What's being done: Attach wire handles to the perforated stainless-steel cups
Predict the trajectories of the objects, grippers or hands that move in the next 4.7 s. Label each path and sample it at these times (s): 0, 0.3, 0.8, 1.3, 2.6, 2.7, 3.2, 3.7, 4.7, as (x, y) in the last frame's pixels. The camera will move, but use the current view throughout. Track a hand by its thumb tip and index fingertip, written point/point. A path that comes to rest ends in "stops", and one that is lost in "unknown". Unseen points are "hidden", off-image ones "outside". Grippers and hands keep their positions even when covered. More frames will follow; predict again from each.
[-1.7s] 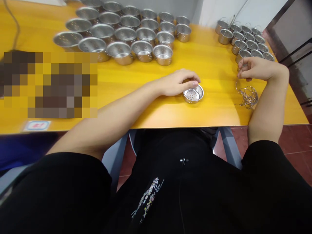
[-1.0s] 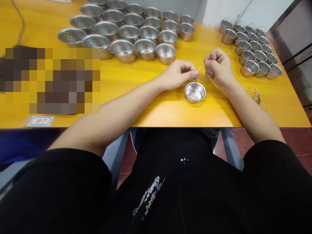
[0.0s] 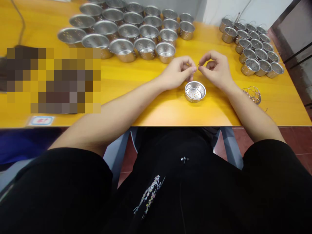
curved wire handle: (197, 68) (197, 67) (197, 67) (197, 67) (195, 68) (195, 68) (196, 68) (194, 68) (209, 51)
left hand: (203, 67)/(194, 71) (204, 68)/(193, 71) (202, 66)/(193, 70) (203, 68)/(193, 71) (200, 67)/(195, 70) (201, 67)/(197, 69) (199, 71)/(198, 72) (198, 66)/(198, 64) (191, 104)/(198, 84)
right hand: (192, 68)/(202, 64) (191, 69)/(203, 66) (191, 67)/(202, 65) (194, 65)/(201, 67) (191, 67)/(197, 71) (191, 67)/(197, 70) (189, 71)/(196, 69) (187, 76)/(196, 74) (204, 46)/(204, 64)

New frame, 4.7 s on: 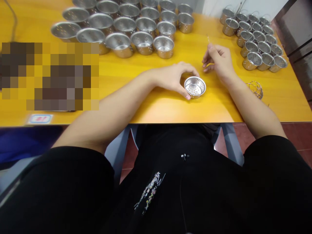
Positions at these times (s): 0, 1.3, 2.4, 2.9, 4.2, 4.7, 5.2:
perforated steel cup: (195, 87) (191, 65) (191, 61) (188, 57) stops
curved wire handle: (209, 44) (203, 58) (200, 61) (199, 63) hidden hidden hidden
left hand: (191, 101)/(198, 80) (194, 81)/(204, 57) (194, 76)/(197, 53) (196, 72)/(195, 48) (196, 60)/(194, 50) (196, 60)/(194, 53) (199, 66)/(198, 52)
right hand: (204, 39)/(204, 58) (202, 52)/(203, 72) (202, 56)/(198, 74) (200, 57)/(196, 73) (190, 65)/(191, 76) (185, 69)/(191, 77) (186, 72)/(193, 76)

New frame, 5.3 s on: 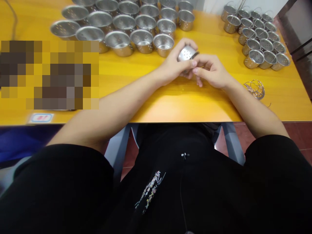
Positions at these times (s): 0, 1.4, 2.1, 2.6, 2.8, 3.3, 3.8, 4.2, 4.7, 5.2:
left hand: (199, 64)/(198, 50) (200, 71)/(191, 52) (198, 70)/(192, 53) (199, 70)/(192, 54) (199, 70)/(192, 53) (198, 70)/(192, 53) (196, 71)/(192, 51) (198, 71)/(191, 52) stops
right hand: (186, 71)/(192, 73) (187, 74)/(189, 80) (184, 73)/(192, 79) (182, 74)/(191, 79) (183, 75)/(192, 79) (183, 75)/(191, 79) (183, 74)/(192, 79) (184, 76)/(192, 79) (186, 71)/(194, 75) (181, 71)/(193, 74)

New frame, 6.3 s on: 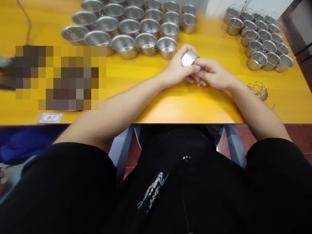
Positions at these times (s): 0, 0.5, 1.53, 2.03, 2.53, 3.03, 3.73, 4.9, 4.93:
perforated steel cup: (189, 60) (188, 59) (180, 53) (178, 52) (184, 54) (187, 57) (192, 61) (187, 57) (187, 57)
curved wire handle: hidden hidden (207, 66) (206, 63) (209, 58) (202, 65) (202, 65) hidden hidden
left hand: (202, 70)/(194, 56) (200, 65)/(191, 52) (180, 32)/(186, 50) (175, 29)/(188, 47) (181, 34)/(190, 37) unknown
right hand: (184, 72)/(198, 75) (185, 69)/(191, 69) (200, 50)/(207, 58) (198, 47)/(203, 61) (206, 37)/(208, 63) (202, 51)/(204, 70) (202, 54)/(203, 71) (184, 65)/(196, 72) (183, 66)/(195, 73)

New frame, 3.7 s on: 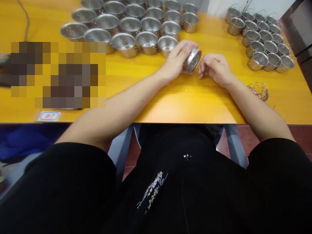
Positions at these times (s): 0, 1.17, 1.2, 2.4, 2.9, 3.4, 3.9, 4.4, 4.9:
perforated steel cup: (193, 60) (188, 56) (188, 56) (189, 57) stops
curved wire handle: (203, 65) hidden hidden hidden (194, 63) hidden hidden hidden hidden
left hand: (197, 43)/(195, 48) (198, 59)/(195, 50) (198, 59)/(196, 50) (201, 66)/(196, 53) (198, 67)/(195, 52) (200, 65)/(196, 53) (202, 69)/(195, 54) stops
right hand: (203, 54)/(203, 71) (184, 64)/(197, 72) (184, 65)/(196, 73) (185, 73)/(192, 80) (188, 71)/(191, 80) (187, 72)/(191, 80) (187, 73)/(191, 81) (187, 76)/(190, 82) (187, 73)/(193, 79)

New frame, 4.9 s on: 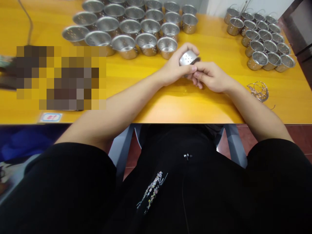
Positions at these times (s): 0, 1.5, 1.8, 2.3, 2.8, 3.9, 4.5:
curved wire handle: hidden hidden hidden hidden hidden (200, 58) (199, 67)
left hand: (200, 70)/(194, 55) (199, 77)/(204, 55) (198, 77)/(204, 55) (200, 76)/(200, 57) (201, 78)/(201, 57) (198, 76)/(202, 47) (198, 82)/(210, 53)
right hand: (186, 74)/(192, 79) (196, 59)/(198, 69) (192, 60)/(196, 68) (190, 56)/(198, 69) (189, 62)/(203, 73) (194, 57)/(204, 61) (188, 71)/(199, 71)

